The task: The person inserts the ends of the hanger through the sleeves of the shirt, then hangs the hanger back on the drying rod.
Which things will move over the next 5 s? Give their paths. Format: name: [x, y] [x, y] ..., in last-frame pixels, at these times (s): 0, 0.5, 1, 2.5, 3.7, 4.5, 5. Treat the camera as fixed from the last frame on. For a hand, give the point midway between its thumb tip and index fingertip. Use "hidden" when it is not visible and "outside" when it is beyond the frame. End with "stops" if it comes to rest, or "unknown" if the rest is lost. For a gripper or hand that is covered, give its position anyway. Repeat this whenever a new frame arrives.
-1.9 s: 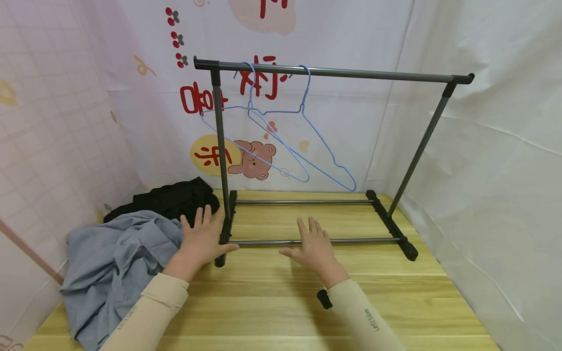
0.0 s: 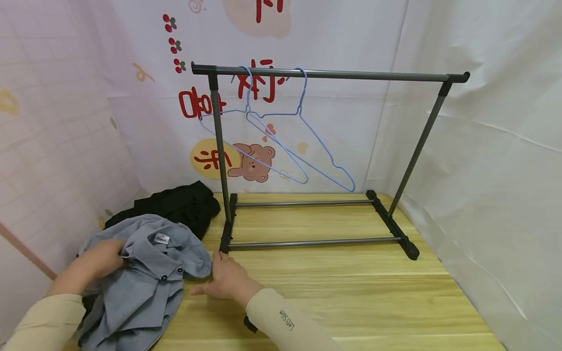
gray-blue button shirt: hidden [182, 262] [241, 238] [283, 253] [280, 255] stops
right hand: [203, 270] [213, 245] [259, 227] [315, 232] [325, 232] [312, 247] [315, 228]

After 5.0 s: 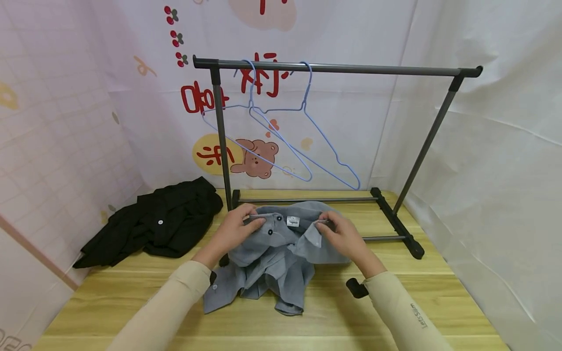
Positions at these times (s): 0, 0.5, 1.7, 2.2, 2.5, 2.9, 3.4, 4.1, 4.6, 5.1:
gray-blue button shirt: [281, 253] [281, 253] [270, 255] [266, 252] [268, 257] [272, 260] [276, 261] stops
left hand: [260, 222] [267, 212] [228, 217] [219, 218] [224, 214] [270, 215] [272, 236] [266, 229] stops
right hand: [318, 227] [308, 225] [313, 240] [329, 224] [326, 226] [324, 227] [342, 207] [354, 155] [326, 145] [330, 140]

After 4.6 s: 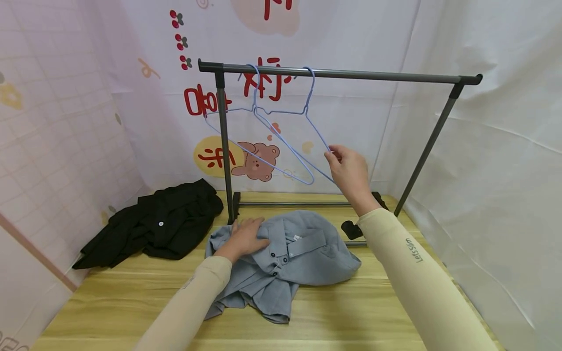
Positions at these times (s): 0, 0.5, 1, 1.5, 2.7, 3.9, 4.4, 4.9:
blue wire hanger: [306, 140] [308, 138] [329, 127] [354, 157] [346, 222] [295, 228] [306, 231] [325, 238]
left hand: [268, 230] [271, 230] [275, 229] [275, 227] [269, 217] [292, 219] [304, 223] [275, 231]
right hand: [329, 149] [332, 144] [357, 145] [388, 175] [388, 228] [331, 228] [305, 214] [327, 232]

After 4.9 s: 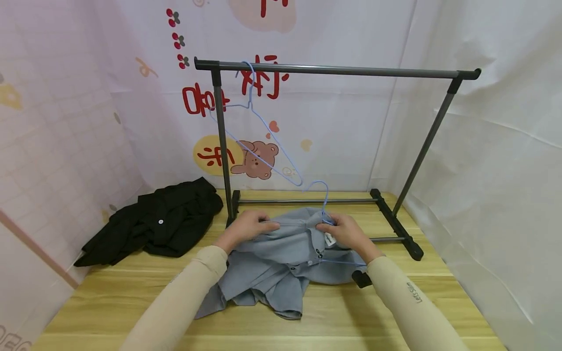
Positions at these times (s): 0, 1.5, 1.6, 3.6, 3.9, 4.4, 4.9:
gray-blue button shirt: [281, 258] [289, 250] [289, 252] [276, 243] stops
blue wire hanger: [323, 236] [348, 227] [347, 230] [342, 223] [341, 223] [337, 223] [331, 219]
left hand: [273, 229] [228, 236] [223, 237] unknown
right hand: [325, 230] [353, 220] [352, 222] [348, 216] [345, 217] [340, 215] [333, 212]

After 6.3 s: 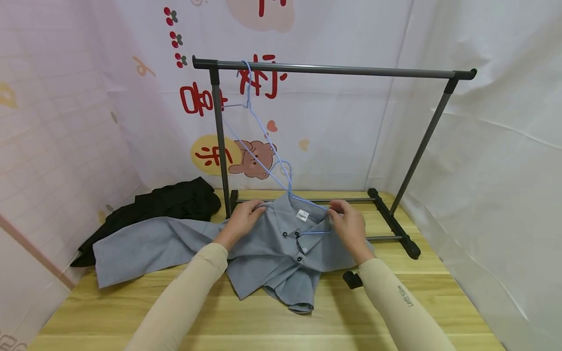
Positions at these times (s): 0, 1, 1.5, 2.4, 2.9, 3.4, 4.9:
blue wire hanger: [292, 214] [287, 205] [286, 216] [288, 215] [291, 220] [289, 221] [279, 219]
right hand: [330, 207] [337, 238] [365, 214] [343, 219] [329, 224] [348, 229] [341, 215]

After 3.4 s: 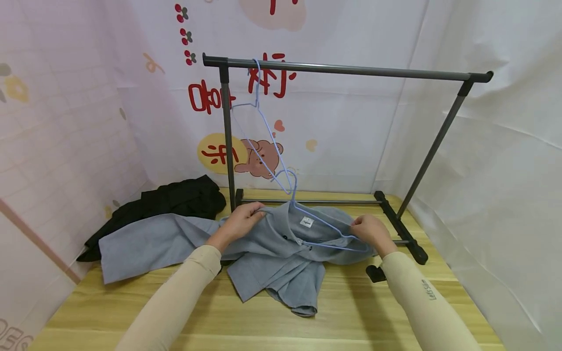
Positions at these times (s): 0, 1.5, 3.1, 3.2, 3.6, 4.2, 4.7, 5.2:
gray-blue button shirt: [272, 250] [273, 250] [277, 253] [278, 254] [277, 252] [280, 252] [283, 236] [280, 242]
blue wire hanger: [295, 221] [285, 219] [294, 220] [293, 221] [293, 223] [321, 223] [348, 202] [328, 215]
left hand: [267, 214] [273, 217] [285, 219] [285, 220] [282, 220] [258, 225] [229, 204] [274, 198]
right hand: [355, 231] [348, 217] unknown

